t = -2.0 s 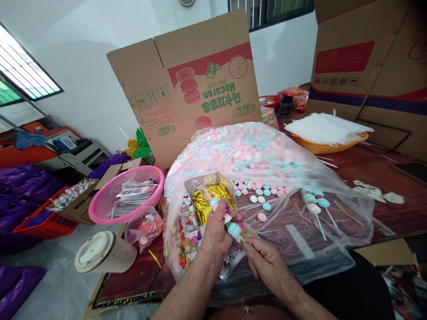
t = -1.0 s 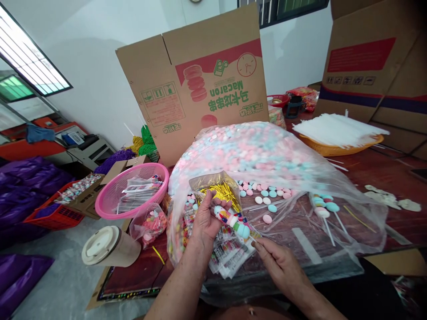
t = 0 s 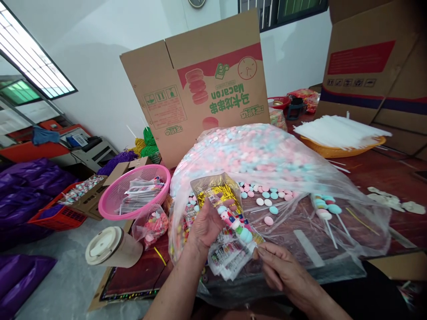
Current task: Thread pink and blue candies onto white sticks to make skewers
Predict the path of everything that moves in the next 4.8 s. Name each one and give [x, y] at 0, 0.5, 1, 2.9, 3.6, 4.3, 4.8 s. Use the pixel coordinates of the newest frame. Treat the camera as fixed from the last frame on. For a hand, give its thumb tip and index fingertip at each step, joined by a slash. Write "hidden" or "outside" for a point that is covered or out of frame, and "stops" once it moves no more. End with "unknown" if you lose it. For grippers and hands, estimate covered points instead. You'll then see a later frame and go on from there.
pastel candy skewer: [238, 228] [234, 226] [229, 223] [218, 281] [199, 248] [200, 255] [206, 251]
printed clear candy wrapper: [235, 224] [233, 224] [226, 219] [218, 281] [199, 248] [200, 256] [206, 253]
left hand: [210, 196]/[223, 196] [215, 196]/[224, 201] [237, 211]/[238, 220] [238, 251]/[232, 257] [205, 239]/[209, 240] [203, 232]/[203, 234] [208, 229]/[209, 231]
right hand: [256, 247]/[256, 263] [249, 244]/[246, 253] [245, 240]/[243, 252] [242, 263]/[225, 255] [231, 216]/[234, 221] [236, 217]/[236, 219] [246, 214]/[243, 216]

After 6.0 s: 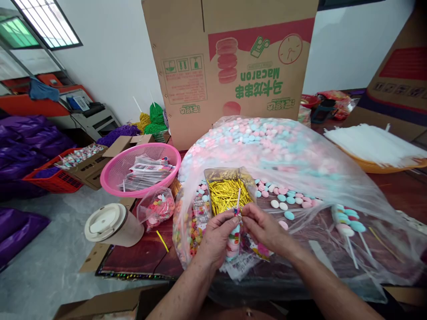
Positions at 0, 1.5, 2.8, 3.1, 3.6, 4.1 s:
pastel candy skewer: [234, 238] [246, 256] [261, 233] [252, 224] hidden hidden
printed clear candy wrapper: [234, 241] [245, 259] [259, 234] [252, 220] hidden hidden
gold twist tie: [239, 214] [243, 227] [274, 225] [253, 240] hidden hidden
left hand: [239, 220]/[236, 218] [253, 233]/[252, 236] [226, 222]/[254, 245] [260, 244]/[265, 246] [258, 241]/[258, 241] [254, 232]/[248, 230]
right hand: [243, 217]/[244, 219] [253, 232]/[249, 204] [266, 239]/[269, 256] [252, 245]/[254, 264] unknown

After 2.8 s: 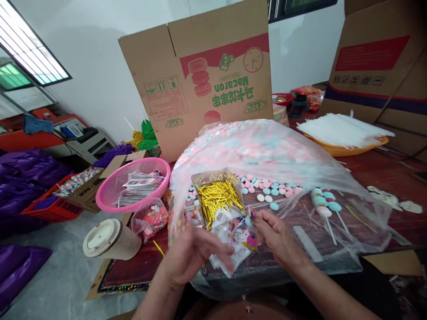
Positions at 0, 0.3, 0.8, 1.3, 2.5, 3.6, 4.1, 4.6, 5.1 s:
pastel candy skewer: [240, 226] [232, 219] hidden hidden hidden hidden hidden hidden hidden
printed clear candy wrapper: [239, 227] [232, 215] hidden hidden hidden hidden hidden hidden hidden
gold twist tie: [251, 216] [233, 232] hidden hidden hidden hidden hidden hidden hidden
pastel candy skewer: [332, 203] [332, 203] [332, 203] [332, 203] hidden [270, 230] [246, 227] [243, 225] [243, 231]
printed clear candy wrapper: hidden hidden hidden [237, 234] [245, 223] [254, 222] [246, 224] [244, 224] [243, 228]
left hand: [202, 219]/[230, 235] [238, 235]/[246, 236] [244, 235]/[245, 235] [242, 227]/[237, 227] [236, 222]/[241, 225] [245, 213]/[238, 203] [234, 194]/[238, 202] [221, 196]/[233, 209] [211, 194]/[226, 197]
right hand: [244, 229]/[249, 244] [231, 237]/[237, 254] unknown

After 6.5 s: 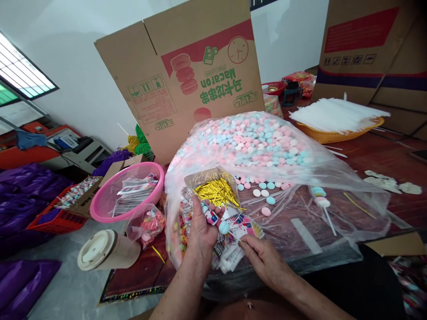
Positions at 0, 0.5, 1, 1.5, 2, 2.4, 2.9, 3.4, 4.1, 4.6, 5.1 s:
pastel candy skewer: [219, 223] [218, 225] [220, 226] [221, 225] [223, 223] [224, 220] [219, 224] [225, 235] [220, 282] [226, 264] [197, 250]
printed clear candy wrapper: [219, 222] [217, 223] [220, 226] [221, 225] [221, 219] [221, 217] [220, 225] [227, 234] [220, 282] [228, 265] [197, 250]
left hand: [197, 196]/[209, 203] [199, 196]/[205, 192] [195, 197]/[206, 203] [195, 195]/[208, 200] [224, 206]/[232, 218] [234, 215]/[252, 228] [222, 233]/[218, 222] [232, 235]/[238, 233] unknown
right hand: [239, 242]/[240, 254] [249, 245]/[250, 263] [255, 249]/[251, 257] [252, 247]/[258, 265] [238, 238]/[244, 254] [237, 236]/[239, 250] [251, 232]/[258, 247] [239, 223]/[236, 219] [238, 261]/[221, 252] [230, 266]/[237, 276] unknown

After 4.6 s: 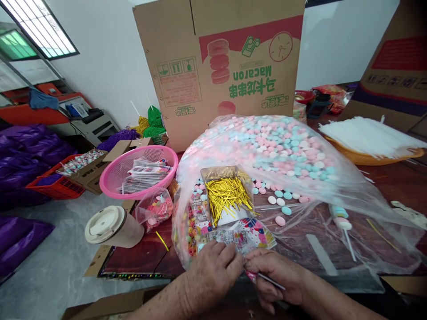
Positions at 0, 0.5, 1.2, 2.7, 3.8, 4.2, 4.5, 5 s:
pastel candy skewer: [239, 265] [210, 244] [222, 260] [236, 253] [236, 226] [238, 216] [215, 203] hidden
printed clear candy wrapper: [242, 267] [210, 244] [222, 260] [236, 255] [235, 223] [239, 212] [215, 200] hidden
gold twist tie: hidden hidden [226, 230] [239, 222] [246, 243] [236, 232] hidden hidden
left hand: [237, 268]/[243, 264] [220, 227]/[218, 227] [232, 236]/[237, 240] unknown

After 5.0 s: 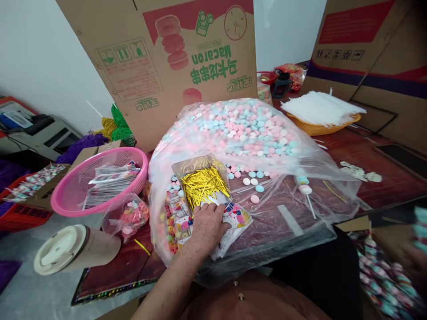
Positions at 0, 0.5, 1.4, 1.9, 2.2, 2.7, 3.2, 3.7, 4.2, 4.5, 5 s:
pastel candy skewer: [303, 182] [303, 182] [303, 183] [326, 181] [259, 196] [298, 193] [251, 213] [241, 217] [218, 208] [201, 212] [195, 216]
printed clear candy wrapper: hidden [219, 221] [223, 212] [219, 211] [217, 209] [220, 210] [219, 213] [234, 213] [218, 207] [203, 212] [196, 215]
left hand: [228, 224]/[223, 210] [221, 219]/[217, 224] [217, 215]/[220, 216] [210, 216]/[217, 211] [209, 215]/[215, 211] [211, 215]/[218, 213] [209, 218]/[216, 216] [223, 212]/[227, 210] [210, 182]/[214, 190] [199, 190]/[205, 202] [182, 188]/[184, 189]

